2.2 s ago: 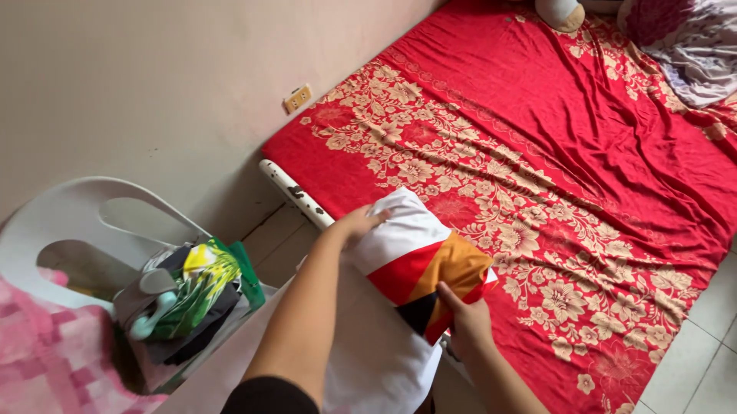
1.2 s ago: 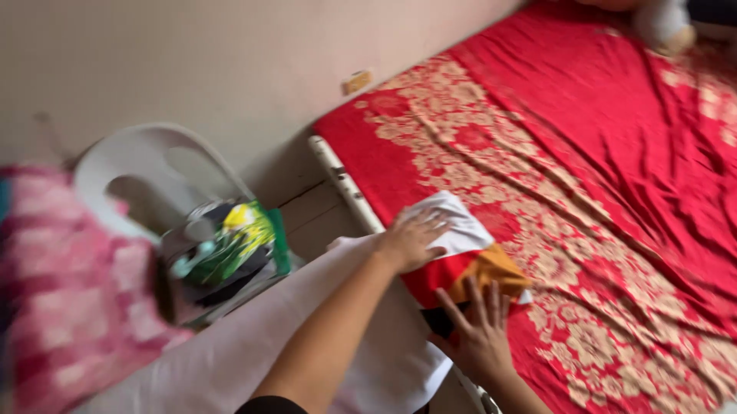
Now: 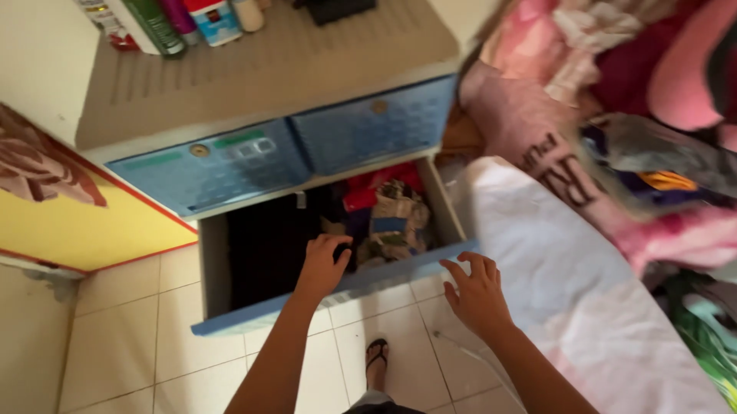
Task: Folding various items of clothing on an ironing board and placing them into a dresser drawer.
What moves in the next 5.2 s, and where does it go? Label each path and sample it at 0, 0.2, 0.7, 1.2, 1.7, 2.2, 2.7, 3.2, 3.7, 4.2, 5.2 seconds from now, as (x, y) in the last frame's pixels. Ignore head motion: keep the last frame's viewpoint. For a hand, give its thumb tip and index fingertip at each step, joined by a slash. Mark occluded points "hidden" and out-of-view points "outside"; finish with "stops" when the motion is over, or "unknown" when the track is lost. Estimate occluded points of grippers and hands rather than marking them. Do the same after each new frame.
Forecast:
beige, blue and green patterned garment: (395, 224) (395, 224) (362, 208) (288, 197) (238, 199) (214, 161) stops
rolled gray patterned underwear: hidden hidden hidden (366, 199) (376, 211) (374, 204) (316, 207) (310, 210) (271, 213) (222, 183) (210, 267)
rolled blue-gray floral underwear: hidden hidden hidden (385, 242) (385, 242) (385, 242) (397, 261) (340, 219) (302, 221) (250, 206) (236, 259)
rolled light gray patterned underwear: hidden hidden hidden hidden hidden hidden (372, 207) (372, 207) (380, 245) (356, 229) (258, 248)
rolled yellow and black zigzag underwear: hidden hidden hidden hidden hidden hidden (395, 211) (395, 211) (385, 227) (373, 244) (281, 269)
left hand: (349, 253)/(349, 241) (321, 247)/(322, 236) (282, 240)/(284, 228) (287, 206)/(294, 201) (238, 204)/(234, 204) (297, 200)/(297, 196) (334, 206)/(317, 206) (330, 213)/(329, 214) (292, 218)/(283, 208) (242, 203)/(222, 179) (228, 246)/(209, 248)
right hand: (448, 286)/(443, 260) (402, 246)/(400, 229) (374, 204)/(381, 192) (308, 222)/(310, 223) (382, 220)/(391, 212) (371, 213)/(383, 213) (406, 265)/(398, 252) (361, 211)/(352, 218) (367, 249)/(387, 228) (349, 234)/(367, 210) (242, 247)/(278, 230)

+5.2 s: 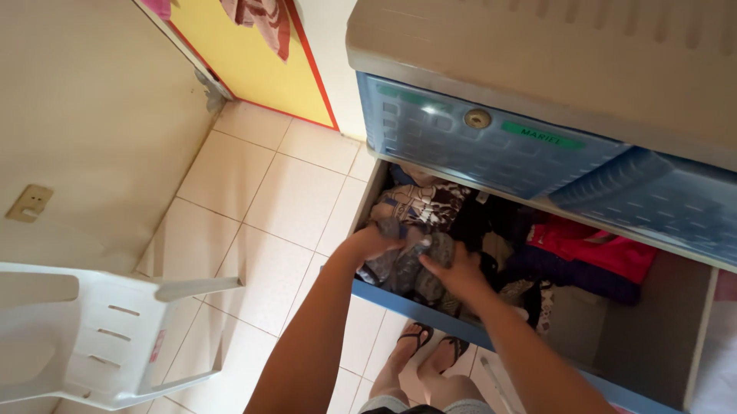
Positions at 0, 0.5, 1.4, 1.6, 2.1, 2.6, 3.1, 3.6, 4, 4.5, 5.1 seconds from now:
beige, blue and green patterned garment: (417, 205) (418, 197) outside outside outside outside (729, 385) stops
rolled gray patterned underwear: (378, 260) (377, 256) (376, 244) stops
rolled light gray patterned underwear: (434, 262) (441, 258) (452, 250) stops
rolled yellow and black zigzag underwear: (451, 299) (475, 288) stops
rolled pale pink underwear: (492, 305) (492, 305) (492, 305) (492, 305) (492, 305) (492, 305) (492, 305) (485, 294) (493, 295) (481, 244) (382, 228)
rolled black and pink patterned underwear: (539, 305) (539, 305) (539, 305) (539, 305) (539, 305) (539, 305) (532, 295) (531, 282) (538, 285) (560, 258) (413, 245)
rolled dark striped underwear: (515, 292) (515, 292) (515, 292) (515, 292) (515, 292) hidden hidden hidden hidden (470, 220) (392, 262)
left hand: (404, 246)/(375, 226) (464, 272)/(429, 217) (463, 290)/(433, 245) (472, 294)/(438, 239) (588, 297)/(590, 262) (592, 303)/(605, 271) (518, 304)/(530, 276) (509, 271)/(518, 242) (514, 295)/(527, 256) (504, 253)/(479, 208) (373, 231)/(385, 213)
right hand: (422, 259)/(459, 244) (432, 205)/(470, 173) outside outside outside outside (528, 302)/(550, 283) (526, 279)/(555, 257) (536, 281)/(556, 259) (563, 249)/(566, 232) (412, 237)/(408, 235)

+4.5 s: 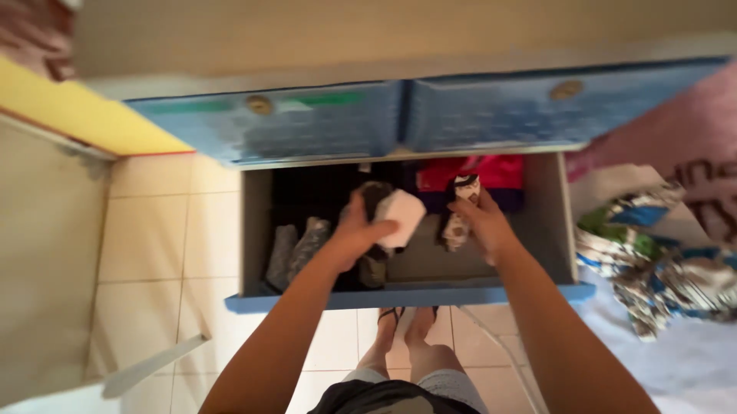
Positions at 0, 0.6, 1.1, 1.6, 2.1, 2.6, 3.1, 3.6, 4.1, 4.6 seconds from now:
rolled blue-gray floral underwear: (309, 247) hidden hidden (291, 260) (271, 274) stops
rolled light gray patterned underwear: (362, 237) (362, 237) (362, 237) (362, 237) (336, 246) (310, 267) (310, 264) (296, 272) stops
rolled yellow and black zigzag underwear: (372, 271) (372, 271) (372, 271) (372, 271) (372, 271) (357, 268) (340, 264) (347, 265) (333, 264) (321, 272)
rolled pale pink underwear: (400, 219) (289, 237) (226, 263) (235, 257) (226, 263) stops
rolled black and pink patterned underwear: (459, 213) (313, 247) (240, 268) stops
rolled dark striped underwear: (373, 201) (302, 269) (238, 289) (245, 284) (238, 289) stops
left hand: (396, 228)/(368, 190) (248, 251)/(267, 226) (154, 288)/(199, 249) (153, 284)/(198, 247) (154, 286)/(200, 253) (159, 284)/(205, 251) stops
right hand: (453, 205)/(455, 187) (302, 241)/(303, 239) (267, 281)/(262, 228) (290, 244)/(297, 210) (326, 228)/(341, 204) (309, 256)/(322, 227) (337, 273)/(359, 237) (353, 266)/(357, 245) (349, 257)/(358, 237) (335, 258)/(353, 228)

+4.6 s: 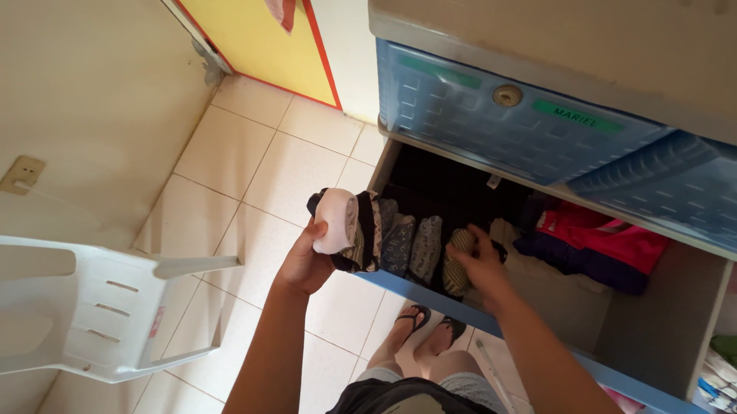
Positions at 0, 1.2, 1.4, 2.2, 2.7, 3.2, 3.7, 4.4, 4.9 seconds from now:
rolled gray patterned underwear: (388, 217) (388, 217) (388, 217) (388, 217) (388, 217) (388, 217) (388, 217) (378, 260) (387, 221)
rolled blue-gray floral underwear: (398, 244) (398, 244) (398, 244) (398, 244) (402, 239) (407, 234) (412, 228) (376, 262) (376, 262)
rolled light gray patterned underwear: (426, 248) (426, 248) (426, 248) (456, 234) (397, 240) (435, 208) (456, 180) stops
rolled yellow and black zigzag underwear: (458, 260) (411, 196) stops
rolled pale pink underwear: (335, 221) (319, 238) (315, 240) (312, 237) (315, 237) (315, 232) (316, 228) (309, 226) (305, 227)
rolled black and pink patterned underwear: (370, 230) (339, 243) (334, 243) (335, 242) (336, 243) (338, 239) (336, 230) (331, 223) (330, 224)
rolled dark striped underwear: (354, 248) (341, 264) (338, 265) (335, 261) (339, 260) (339, 253) (338, 250) (332, 246) (329, 247)
left hand: (321, 222)/(347, 209) (300, 241)/(338, 222) (297, 242)/(339, 223) (295, 243)/(331, 224) (294, 241)/(339, 224) (297, 239)/(333, 219) (299, 231)/(335, 213) (292, 229)/(332, 209) (285, 231)/(322, 211)
right hand: (450, 250)/(469, 227) (429, 191)/(428, 177) (436, 223)/(460, 224) (461, 249)/(468, 202) (392, 241)/(399, 231) (454, 239)/(461, 199) (379, 241)/(394, 240) (387, 273)/(376, 252) (406, 240)/(403, 214)

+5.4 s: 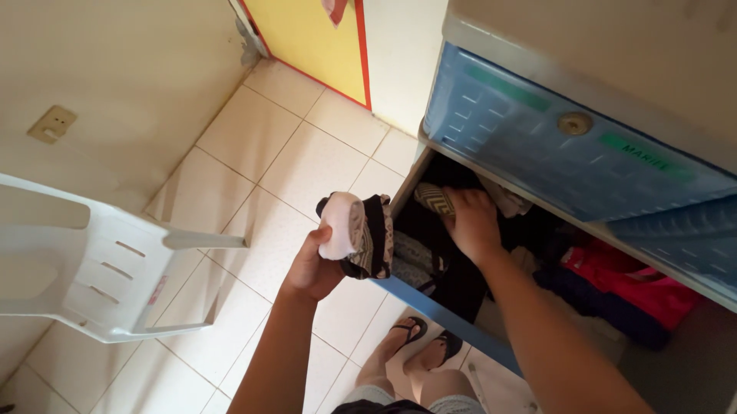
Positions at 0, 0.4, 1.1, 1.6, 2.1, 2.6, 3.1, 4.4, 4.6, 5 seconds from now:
rolled yellow and black zigzag underwear: (435, 199) (432, 237) (432, 237) (432, 237) (432, 237) (432, 237) (432, 237) (432, 237) hidden hidden
rolled pale pink underwear: (341, 225) (347, 230) (363, 232) (387, 232) (353, 237) (383, 246) (462, 233) (529, 275) (469, 244) (459, 230)
rolled black and pink patterned underwear: (380, 236) (385, 241) (407, 248) (489, 235) (449, 213) (456, 208) stops
rolled dark striped underwear: (362, 251) (368, 257) (384, 263) (387, 271) (365, 275) (393, 283) (417, 239) (435, 264) stops
left hand: (325, 229)/(360, 213) (331, 231)/(370, 212) (348, 235)/(385, 217) (374, 234)/(388, 207) (343, 242)/(350, 216) (371, 255)/(374, 224) (404, 223)/(400, 221) (435, 251)/(433, 221) (423, 236)/(419, 205) (414, 222)/(405, 200)
right hand: (444, 219)/(447, 189) (456, 216)/(463, 211) (459, 223)/(484, 188) (489, 253)/(498, 223) (452, 226)/(460, 197) (446, 236)/(440, 229) (483, 233)/(495, 195) (491, 261)/(500, 240) (439, 240)/(443, 223) (453, 241)/(461, 211)

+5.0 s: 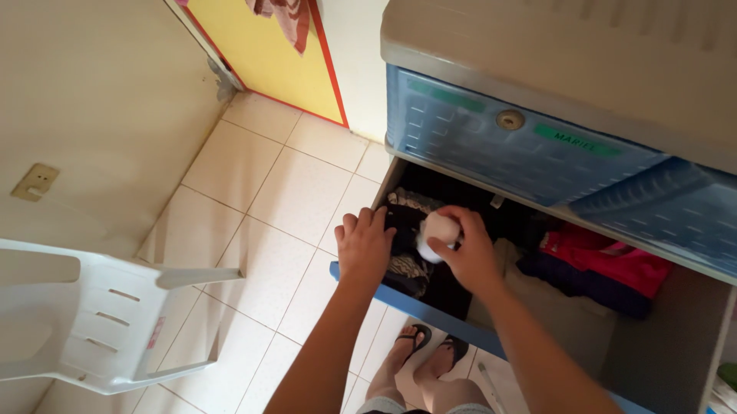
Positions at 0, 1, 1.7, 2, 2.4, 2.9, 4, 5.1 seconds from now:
rolled pale pink underwear: (436, 236) (446, 243) (444, 238) (444, 241) (448, 236) (441, 232) (447, 224) (435, 208)
rolled black and pink patterned underwear: (412, 207) (412, 207) (436, 204) (432, 205) (460, 193) (448, 181) stops
left hand: (392, 230)/(382, 209) (445, 279)/(448, 221) (448, 272)/(441, 216) (443, 278)/(449, 229) (445, 282)/(448, 231) (406, 232)/(414, 211) (394, 270)/(403, 265) (420, 251)/(416, 208)
right hand: (431, 247)/(438, 217) (446, 237)/(457, 220) (467, 221)/(466, 203) (457, 225)/(453, 208) (489, 195)/(490, 194) (436, 236)/(455, 214) (433, 277)/(444, 257) (428, 232)/(440, 204)

